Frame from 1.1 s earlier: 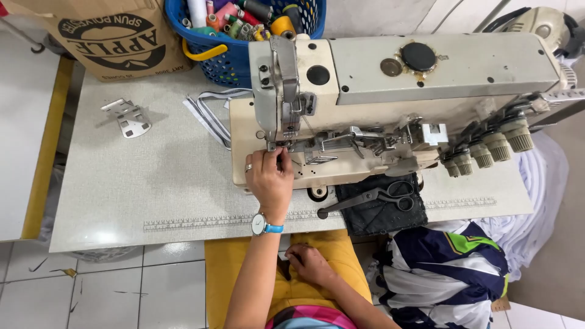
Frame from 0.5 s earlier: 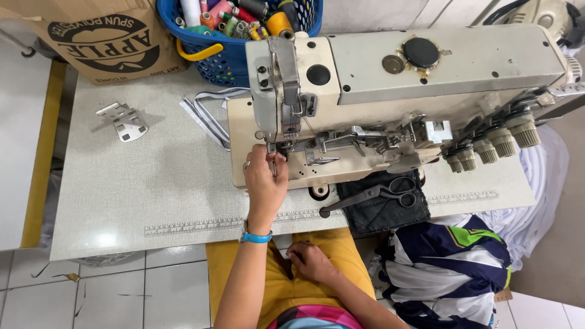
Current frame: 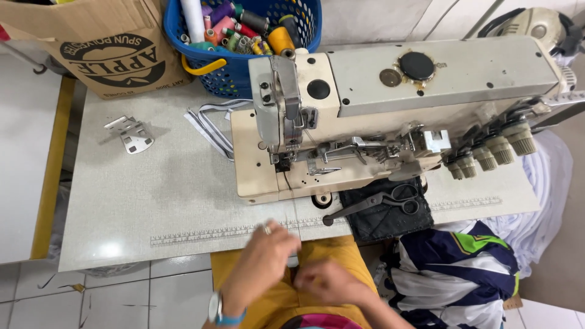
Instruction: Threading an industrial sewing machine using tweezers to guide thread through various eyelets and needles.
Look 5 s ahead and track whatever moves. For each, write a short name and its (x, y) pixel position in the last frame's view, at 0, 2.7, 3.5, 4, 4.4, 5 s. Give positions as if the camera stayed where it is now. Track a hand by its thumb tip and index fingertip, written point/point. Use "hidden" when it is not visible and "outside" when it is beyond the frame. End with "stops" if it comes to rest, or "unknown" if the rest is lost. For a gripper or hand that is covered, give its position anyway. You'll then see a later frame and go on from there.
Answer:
black metal scissors: (380, 200) (391, 204) (325, 222) (361, 213) (385, 199) (385, 199)
left hand: (291, 243)/(291, 253) (221, 304)/(219, 304) (287, 256)/(293, 259) unknown
right hand: (301, 279)/(297, 277) (360, 217)/(349, 200) (292, 229)/(305, 222) (342, 223)/(339, 214) (338, 207)/(335, 198) (289, 174)/(296, 173)

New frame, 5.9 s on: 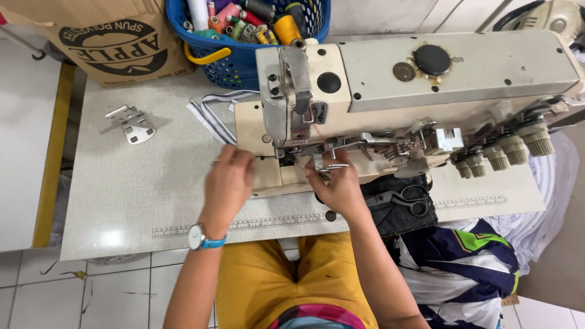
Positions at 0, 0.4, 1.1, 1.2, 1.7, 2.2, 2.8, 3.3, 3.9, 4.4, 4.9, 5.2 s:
dark thread strand: (263, 157) (268, 151) (122, 195) stops
left hand: (248, 165)/(247, 159) (260, 148)/(262, 147) (213, 153)/(213, 142) (266, 157)/(269, 151) (280, 162)/(276, 156) (282, 161)/(282, 161) (255, 150)/(260, 149) (50, 213)/(32, 224) (235, 187)/(221, 167) (107, 186)/(107, 211) (10, 269)/(8, 260) (224, 183)/(219, 170)
right hand: (306, 172)/(307, 165) (301, 173)/(303, 163) (302, 177)/(304, 176) (302, 182)/(303, 180) (313, 174)/(313, 173) (309, 170)/(310, 172) (308, 171)/(310, 175) (304, 178)/(307, 175) (307, 177)/(310, 174) (304, 183)/(310, 174) (305, 183)/(308, 173) (326, 186)/(327, 178)

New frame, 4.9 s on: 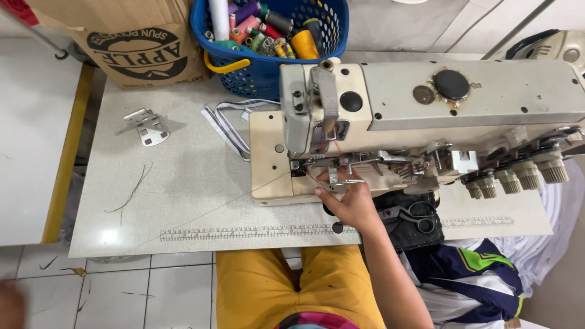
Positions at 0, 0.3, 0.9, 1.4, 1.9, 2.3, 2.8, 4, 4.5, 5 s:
black metal scissors: (400, 212) (400, 212) (393, 218) (348, 234) (298, 212) (286, 222) (311, 231) (358, 216) stops
metal tweezers: hidden hidden hidden hidden hidden hidden hidden (386, 166) (348, 192) (254, 189)
left hand: (21, 259)/(19, 251) (237, 186)/(232, 172) (152, 235)/(159, 250) (248, 222)/(241, 203) (205, 237)/(203, 236) (197, 238)/(200, 243) (194, 239)/(198, 238) (276, 190)/(276, 195) (266, 191)/(269, 195) (262, 190)/(261, 192)
right hand: (317, 190)/(320, 180) (337, 194)/(339, 186) (374, 221)/(366, 207) (329, 233)/(330, 231) (288, 214)/(302, 206) (272, 227)/(289, 216) (286, 233)/(294, 228) (380, 167)/(382, 166) (346, 194)/(343, 190) (254, 192)/(254, 190)

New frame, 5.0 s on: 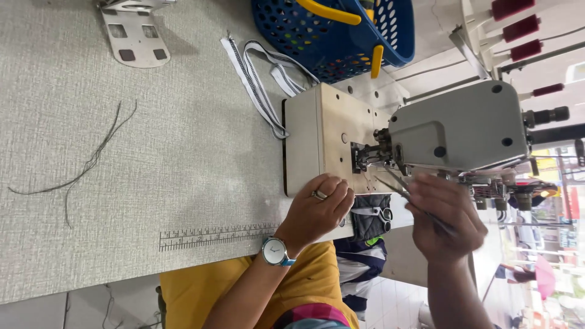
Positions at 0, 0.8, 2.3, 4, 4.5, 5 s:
metal tweezers: (413, 198) (371, 161) (434, 228) (415, 248) (427, 251) (440, 221)
left hand: (345, 187)/(349, 190) (349, 193)/(348, 194) (363, 194)/(357, 191) unknown
right hand: (408, 200)/(416, 200) (349, 156)/(350, 157) (424, 231)/(426, 231) (410, 247)/(414, 245) (430, 248)/(420, 244) (438, 216)/(448, 195)

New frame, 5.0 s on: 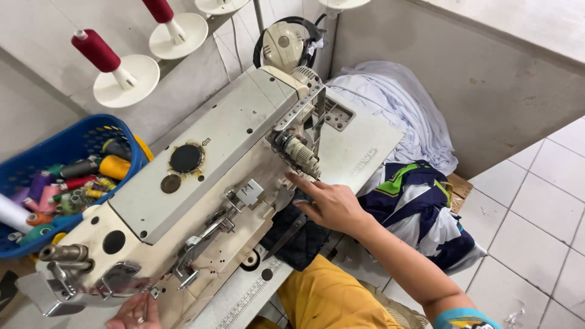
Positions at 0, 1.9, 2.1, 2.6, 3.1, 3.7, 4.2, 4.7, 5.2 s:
metal tweezers: (306, 201) (342, 189) (309, 214) (303, 201) (381, 168) (396, 162) (439, 112) (325, 58) (309, 56)
sewing machine handwheel: (307, 80) (307, 80) (307, 80) (307, 80) (307, 80) (307, 80) (307, 80) (307, 67) (299, 71)
left hand: (106, 320)/(139, 299) outside outside (116, 316)/(138, 325) (106, 292)/(119, 318) (87, 313)/(98, 325) (120, 291)/(129, 302) (142, 290)/(139, 297) (82, 315)/(81, 310)
right hand: (296, 203)/(289, 172) (328, 187)/(322, 185) (303, 207)/(291, 191) (309, 198)/(291, 171) (376, 168)/(368, 149) (390, 162)/(392, 149) (422, 102)/(424, 107) (295, 53)/(297, 67) (307, 74)/(287, 63)

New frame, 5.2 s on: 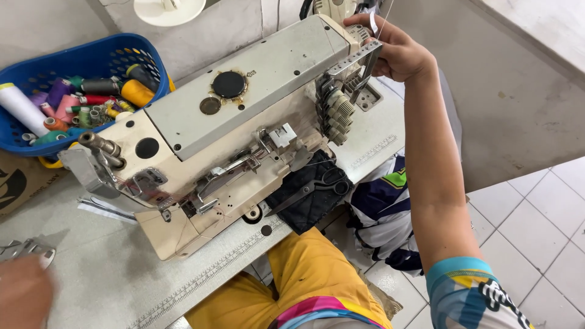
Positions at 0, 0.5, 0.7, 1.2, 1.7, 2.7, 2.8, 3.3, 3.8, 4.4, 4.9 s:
black metal scissors: (309, 187) (309, 187) (309, 187) (309, 187) (302, 200) (214, 255) (226, 254) (297, 200) (291, 213) stops
metal tweezers: (373, 23) hidden hidden hidden hidden hidden hidden hidden (260, 230) (229, 215) (223, 233)
sewing machine handwheel: (358, 37) (366, 35) (374, 38) hidden hidden hidden hidden hidden hidden (351, 46) (351, 46)
right hand: (366, 42)/(346, 26) (370, 42)/(373, 40) (373, 36)/(382, 49) (304, 210)/(295, 194) (294, 213)/(289, 204) (214, 265)/(205, 252) (231, 263)/(220, 252) (286, 211)/(279, 210) (251, 229)/(247, 220) (225, 217)/(225, 213) (215, 238)/(217, 237)

